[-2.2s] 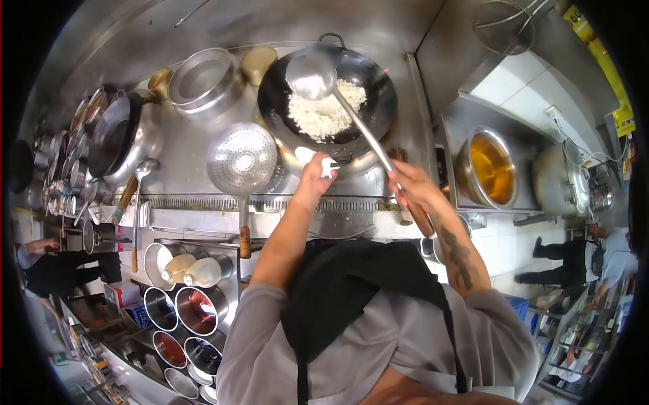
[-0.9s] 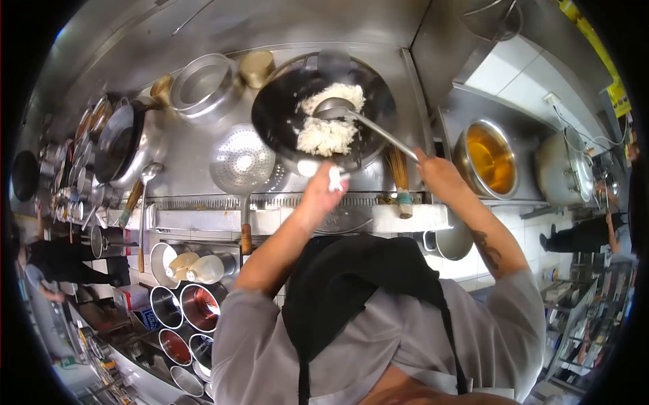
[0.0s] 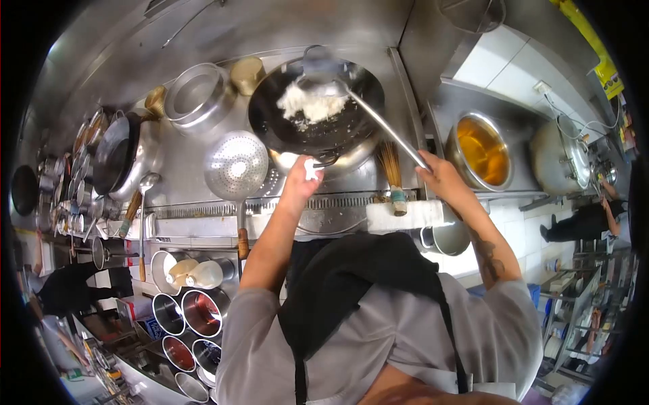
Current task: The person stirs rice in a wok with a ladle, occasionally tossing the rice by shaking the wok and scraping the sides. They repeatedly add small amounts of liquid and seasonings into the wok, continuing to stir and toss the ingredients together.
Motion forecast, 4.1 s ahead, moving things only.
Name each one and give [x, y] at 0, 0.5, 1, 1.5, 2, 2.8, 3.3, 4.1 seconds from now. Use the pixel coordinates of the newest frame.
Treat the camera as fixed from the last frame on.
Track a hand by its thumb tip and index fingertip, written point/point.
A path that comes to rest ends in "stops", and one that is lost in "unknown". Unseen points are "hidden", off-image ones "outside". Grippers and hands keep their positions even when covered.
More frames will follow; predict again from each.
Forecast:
long steel ladle with wooden handle: [373, 115] [339, 118] [327, 116] [347, 116] [342, 107] [320, 120] [358, 129] [387, 76]
white cloth: [306, 166] [309, 162] [308, 161] [310, 161] [309, 161] [308, 161] [318, 178] [307, 162]
white rice: [310, 103] [300, 112] [297, 118] [305, 110] [305, 110] [305, 109] [319, 135] [313, 110]
left hand: [311, 158]/[312, 160] [312, 151]/[313, 153] [311, 152]/[312, 152] [313, 151]/[313, 152] [313, 152]/[313, 153] [313, 149]/[313, 151] [320, 170]/[324, 171] [312, 152]/[312, 153]
right hand: [420, 168]/[421, 150] [364, 153]/[363, 145] [362, 158]/[359, 146] [368, 147]/[368, 140] [366, 143]/[369, 130] [352, 147]/[351, 142] [413, 168]/[409, 150] [423, 142]/[410, 121]

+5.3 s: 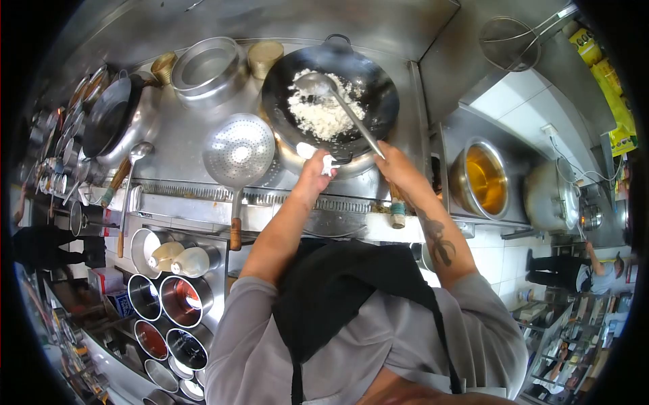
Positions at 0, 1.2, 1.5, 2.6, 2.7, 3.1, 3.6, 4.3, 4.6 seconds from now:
black wok: [331, 101] [330, 102] [331, 102] [338, 128] [336, 115] [331, 103] stops
long steel ladle with wooden handle: [357, 123] [378, 117] [347, 114] [397, 139] [403, 144] [370, 127] [356, 124] [358, 113] [376, 141]
white cloth: [321, 161] [321, 160] [321, 160] [323, 209] [315, 174] [317, 159] stops
white rice: [326, 111] [326, 104] [325, 106] [344, 76] [336, 93] [325, 110] [319, 113] [327, 105] [333, 112]
left hand: [327, 151]/[328, 152] [327, 151]/[327, 152] [328, 151]/[328, 152] [329, 191]/[331, 195] [322, 166]/[323, 168] [323, 150]/[324, 151] stops
right hand: [379, 161]/[377, 151] [389, 143]/[387, 147] [364, 142]/[362, 143] [438, 185]/[438, 168] [446, 190]/[445, 173] [380, 158]/[378, 157] [381, 164]/[378, 160] [367, 140]/[367, 143] [415, 180]/[412, 172]

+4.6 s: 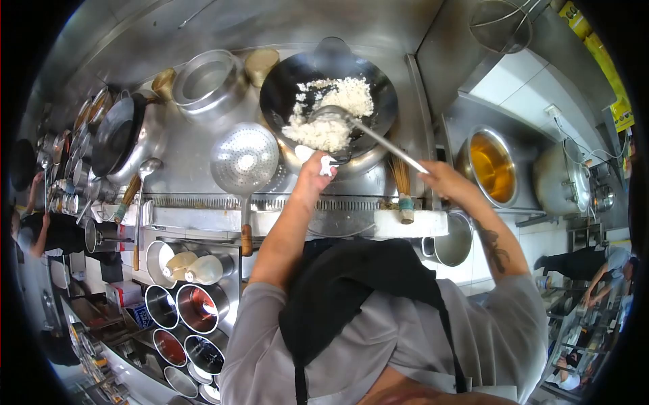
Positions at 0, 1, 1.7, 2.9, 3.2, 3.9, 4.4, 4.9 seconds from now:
black wok: [329, 105] [341, 117] [334, 105] [340, 120] [348, 120] [334, 109] [330, 106] [339, 117]
long steel ladle with wooden handle: [375, 138] [388, 147] [417, 126] [389, 132] [395, 148] [416, 136] [358, 134] [383, 150]
white cloth: [320, 162] [325, 178] [319, 162] [327, 193] [330, 181] [317, 164] [321, 162] [331, 182]
white rice: [331, 113] [340, 104] [334, 106] [348, 104] [351, 120] [332, 109] [330, 115] [348, 122]
left hand: [326, 153]/[325, 154] [330, 168]/[333, 169] [326, 153]/[326, 154] [332, 186]/[335, 189] [336, 172]/[340, 173] [322, 155]/[323, 156] [325, 151]/[325, 152] [337, 167]/[339, 169]
right hand: [417, 174]/[414, 166] [447, 190]/[441, 172] [447, 159]/[446, 153] [428, 168]/[426, 156] [451, 182]/[445, 164] [452, 167]/[450, 155] [399, 166]/[398, 160] [443, 192]/[437, 175]

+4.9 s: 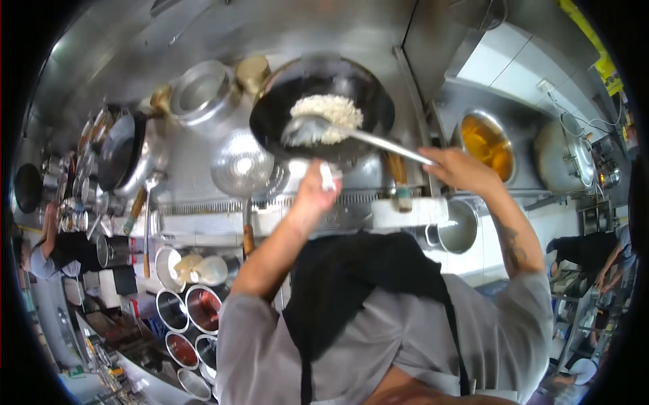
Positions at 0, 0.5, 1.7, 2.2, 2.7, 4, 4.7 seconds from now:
black wok: [321, 111] [326, 116] [313, 102] [314, 100] [314, 100] [313, 101] [322, 114]
long steel ladle with wooden handle: [365, 138] [377, 128] [345, 111] [347, 103] [358, 105] [339, 130] [367, 136]
white cloth: [320, 174] [321, 184] [313, 157] [313, 157] [312, 158] [312, 158] [317, 174]
white rice: [328, 114] [324, 87] [304, 107] [306, 104] [308, 104] [305, 111] [323, 112]
left hand: [324, 159]/[326, 161] [324, 176]/[326, 178] [317, 148]/[318, 149] [316, 149]/[318, 149] [316, 147]/[317, 149] [316, 146]/[316, 148] [323, 169]/[325, 170]
right hand: [429, 172]/[422, 156] [424, 161]/[423, 146] [370, 143]/[371, 137] [370, 136]/[368, 133] [379, 139]/[379, 136] [377, 158]/[372, 151] [424, 167]/[419, 153]

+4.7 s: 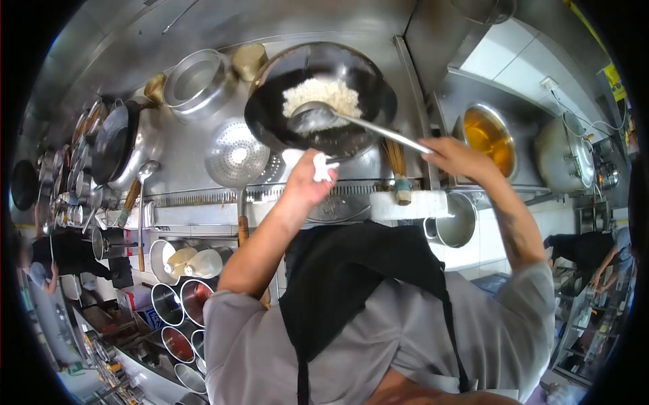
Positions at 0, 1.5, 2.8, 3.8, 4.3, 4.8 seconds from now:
black wok: [320, 102] [308, 91] [317, 99] [312, 88] stops
long steel ladle with wooden handle: [367, 127] [331, 107] [357, 123] [366, 102] [339, 105] [362, 90]
white cloth: [314, 165] [311, 147] [313, 159] [311, 147] stops
white rice: [321, 100] [307, 109] [330, 106] [316, 93] [310, 101] [316, 94]
left hand: [321, 159]/[323, 161] [314, 137]/[315, 138] [326, 153]/[327, 155] [314, 138]/[315, 139] stops
right hand: [426, 160]/[422, 146] [375, 150]/[374, 149] [417, 165]/[414, 150] [378, 133]/[379, 135] [370, 139]/[368, 132] [381, 121]/[381, 121]

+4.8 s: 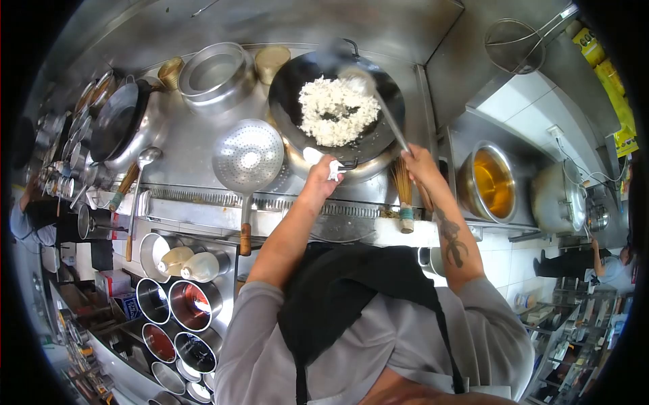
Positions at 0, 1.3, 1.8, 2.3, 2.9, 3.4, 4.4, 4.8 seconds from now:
black wok: [337, 107] [352, 125] [341, 106] stops
long steel ladle with wooden handle: [388, 118] [396, 144] [442, 98] [373, 123] [374, 123] [363, 120] [396, 134] [396, 126]
white cloth: [329, 165] [340, 190] [328, 166] stops
white rice: [337, 111] [350, 106] [337, 115] [337, 115] [335, 113] [334, 117] [335, 112] [338, 112]
left hand: [333, 157]/[333, 157] [344, 186]/[346, 187] [333, 156]/[334, 158] stops
right hand: [402, 152]/[401, 151] [437, 185]/[435, 172] [463, 172]/[453, 151] [394, 170]/[391, 173] [385, 151]/[385, 151] [386, 156]/[385, 147] [417, 177]/[416, 171] [409, 162]/[409, 166]

